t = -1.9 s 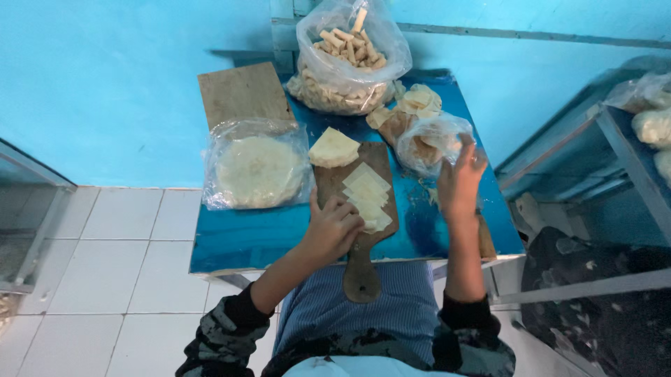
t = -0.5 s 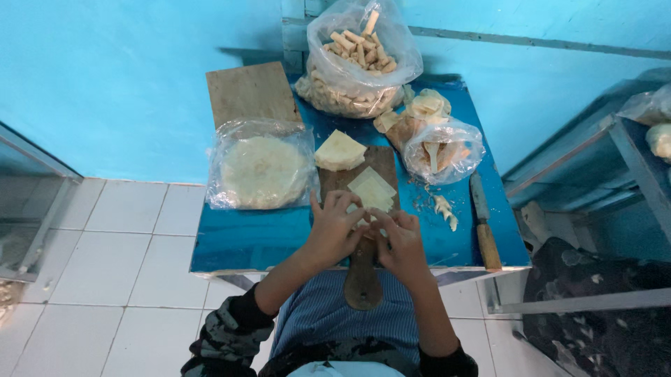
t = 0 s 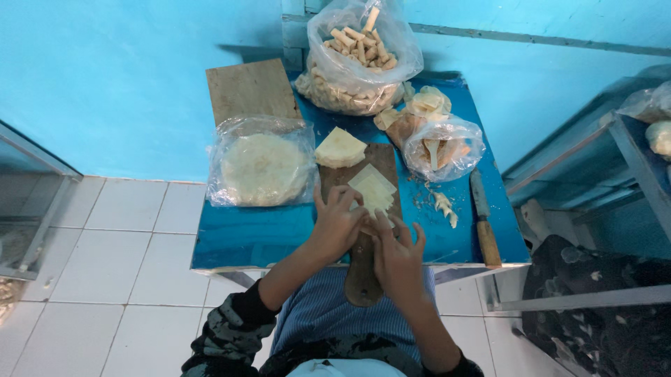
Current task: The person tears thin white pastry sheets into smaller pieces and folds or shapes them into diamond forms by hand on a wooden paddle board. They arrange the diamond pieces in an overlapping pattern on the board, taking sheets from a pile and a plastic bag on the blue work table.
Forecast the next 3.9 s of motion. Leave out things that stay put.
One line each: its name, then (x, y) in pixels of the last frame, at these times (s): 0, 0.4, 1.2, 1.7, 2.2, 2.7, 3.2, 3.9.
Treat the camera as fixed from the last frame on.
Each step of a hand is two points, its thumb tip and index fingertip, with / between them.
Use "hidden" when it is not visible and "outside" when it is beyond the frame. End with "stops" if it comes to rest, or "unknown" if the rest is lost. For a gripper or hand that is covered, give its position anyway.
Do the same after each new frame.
small white plastic spoon: (433, 153) (433, 153) (433, 153) (433, 153) (443, 144) (441, 149) (451, 162) (384, 215)
thin white pastry piece: (374, 215) (367, 205) (465, 201) hidden hidden hidden hidden hidden
left hand: (363, 221)/(363, 218) (358, 211)/(358, 192) (361, 206)/(350, 173) (363, 211)/(352, 184) (354, 214)/(346, 200) (355, 218)/(344, 212) (351, 215)/(344, 209) (352, 215)/(351, 206)
right hand: (377, 240)/(378, 213) (380, 210)/(386, 181) (465, 197)/(514, 213) (447, 149)/(455, 137) (444, 151)/(452, 138) (447, 148)/(459, 131) (478, 166)/(497, 155) (414, 225)/(428, 212)

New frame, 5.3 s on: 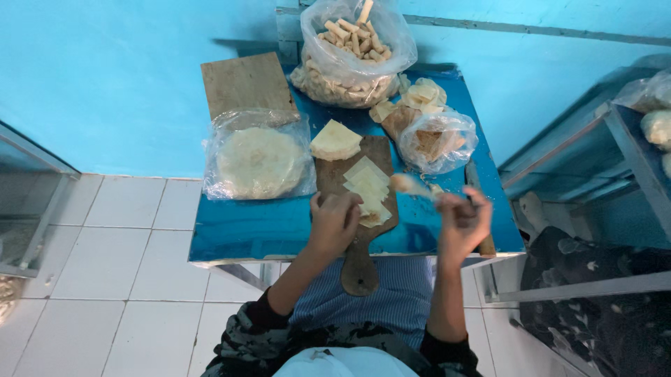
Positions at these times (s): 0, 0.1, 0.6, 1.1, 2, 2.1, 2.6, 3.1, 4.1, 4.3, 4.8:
small white plastic spoon: (417, 188) (444, 174) (428, 147) stops
thin white pastry piece: (373, 215) (373, 215) (374, 215) (371, 214) (370, 211) (371, 211) (369, 211) (369, 208) (366, 200) (365, 198) (366, 191)
left hand: (357, 209)/(360, 202) (358, 209)/(362, 205) (362, 216)/(364, 208) (362, 221)/(366, 217) (364, 222)/(366, 216) (361, 223)/(365, 218) (359, 221)/(362, 218) (364, 221)/(363, 218) (362, 212)/(362, 208) (361, 211)/(361, 207) (357, 204)/(359, 192)
right hand: (446, 198)/(465, 190) (470, 185)/(493, 177) (394, 212)/(408, 184) (381, 215)/(395, 188) (378, 220)/(383, 199) (376, 224)/(379, 205) (377, 219)/(378, 193) (376, 220)/(372, 193) (373, 216)/(370, 191) (374, 215)/(367, 190) (377, 216)/(374, 190)

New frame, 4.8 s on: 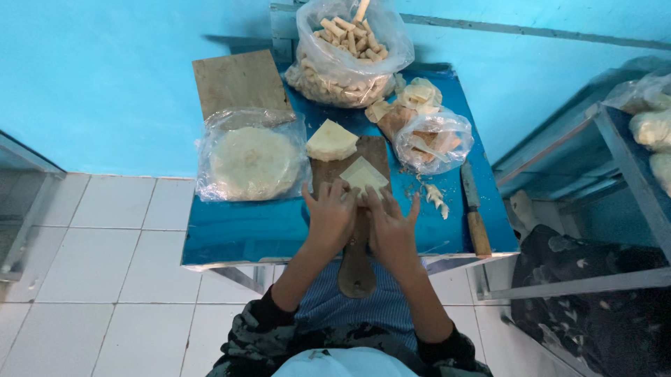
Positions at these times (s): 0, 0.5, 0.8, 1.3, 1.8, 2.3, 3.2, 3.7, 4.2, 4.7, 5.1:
small white plastic spoon: (423, 148) (423, 148) (423, 148) (423, 148) (423, 148) (423, 148) (423, 148) (427, 148) (429, 147) (435, 134) (435, 139)
thin white pastry piece: (362, 192) (362, 195) (362, 196) (363, 196) (363, 200) (369, 203) (446, 186) hidden hidden hidden hidden
left hand: (352, 204)/(354, 192) (352, 202)/(355, 198) (356, 206)/(358, 201) (358, 207)/(361, 200) (359, 214)/(361, 209) (360, 210)/(360, 205) (363, 212)/(358, 198) (353, 204)/(350, 198) (347, 200)/(346, 186) (346, 203)/(339, 187) (344, 201)/(339, 188)
right hand: (372, 216)/(369, 190) (376, 208)/(368, 187) (374, 208)/(367, 188) (377, 201)/(373, 174) (372, 206)/(367, 182) (370, 209)/(378, 177) (442, 194)/(474, 172) (424, 99)/(442, 68) (428, 154)/(441, 139) (431, 137)/(440, 124) (440, 141)/(453, 127)

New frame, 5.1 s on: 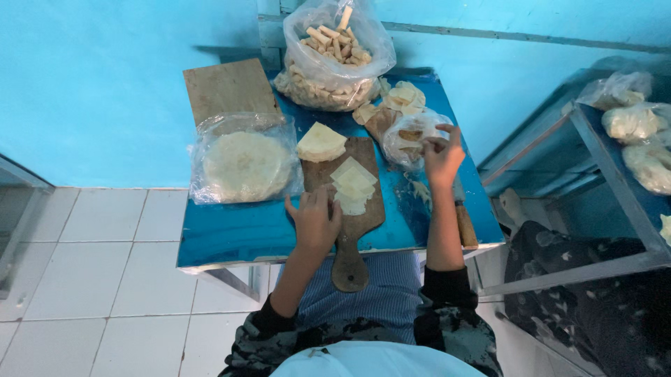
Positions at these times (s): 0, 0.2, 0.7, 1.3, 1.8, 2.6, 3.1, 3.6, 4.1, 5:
small white plastic spoon: (423, 140) (423, 144) (421, 134) (416, 173) (366, 199) (434, 167) (410, 145) stops
left hand: (337, 204)/(331, 191) (337, 204)/(331, 188) (336, 204)/(332, 188) (337, 204)/(333, 190) (337, 200)/(332, 188) (342, 203)/(342, 194) (346, 206)/(345, 205) (348, 206)/(348, 203) (347, 206)/(352, 194) (347, 206)/(347, 204)
right hand: (427, 142)/(439, 128) (442, 143)/(456, 132) (423, 138)/(431, 128) (442, 174)/(460, 164) (390, 206)/(402, 193) (456, 174)/(478, 168) (373, 203)/(384, 184) (366, 197)/(375, 175) (359, 205)/(370, 179) (359, 204)/(363, 182)

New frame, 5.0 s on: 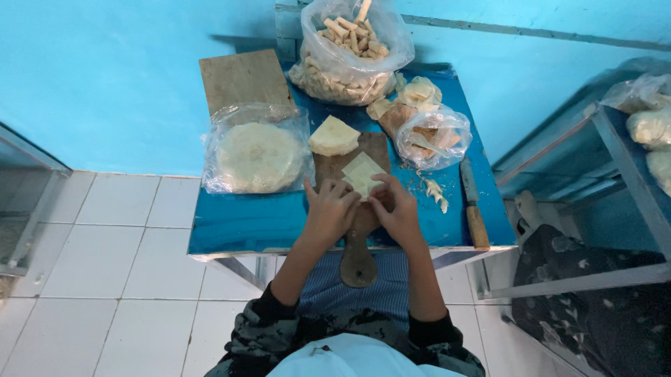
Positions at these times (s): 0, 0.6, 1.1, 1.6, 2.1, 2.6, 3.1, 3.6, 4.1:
thin white pastry piece: (364, 192) (361, 185) (361, 189) (362, 187) (362, 182) (360, 183) (359, 180) (360, 175) (363, 166)
left hand: (357, 202)/(356, 199) (351, 197)/(354, 198) (352, 195)/(352, 192) (354, 198)/(356, 191) (350, 196)/(354, 195) (353, 195)/(351, 191) (350, 189)/(351, 187) (349, 185)/(352, 183) (351, 181)/(353, 160)
right hand: (369, 200)/(374, 178) (364, 198)/(365, 176) (364, 204)/(369, 184) (364, 199)/(368, 171) (368, 198)/(364, 166) (364, 198)/(358, 173) (366, 195)/(359, 168) (366, 188)/(361, 165) (368, 178)/(370, 156)

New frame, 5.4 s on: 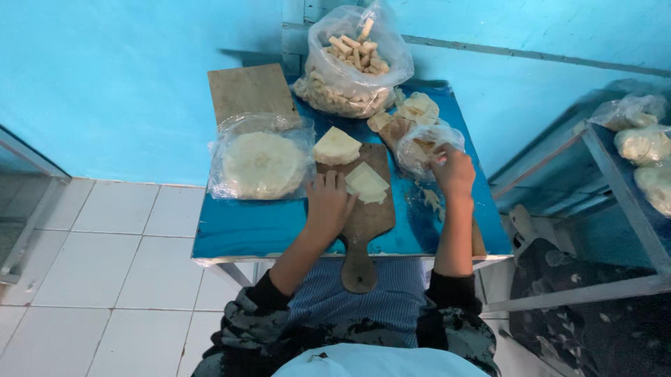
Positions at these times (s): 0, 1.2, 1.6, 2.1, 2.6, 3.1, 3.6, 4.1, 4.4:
small white plastic spoon: (427, 151) (439, 157) (397, 184) (378, 189) (382, 189) (438, 164) (423, 159) stops
left hand: (356, 197)/(341, 175) (351, 189)/(352, 178) (351, 190)/(353, 181) (352, 187)/(351, 176) (356, 189)/(356, 177) (363, 186)/(366, 181) (366, 198)/(364, 193) (368, 195)/(374, 185) (371, 197)/(370, 195)
right hand: (428, 165)/(437, 153) (459, 158)/(474, 143) (418, 185)/(429, 168) (399, 198)/(411, 178) (402, 196)/(417, 177) (447, 173)/(463, 154) (387, 202)/(393, 179) (376, 200)/(387, 170) (383, 208)/(384, 180)

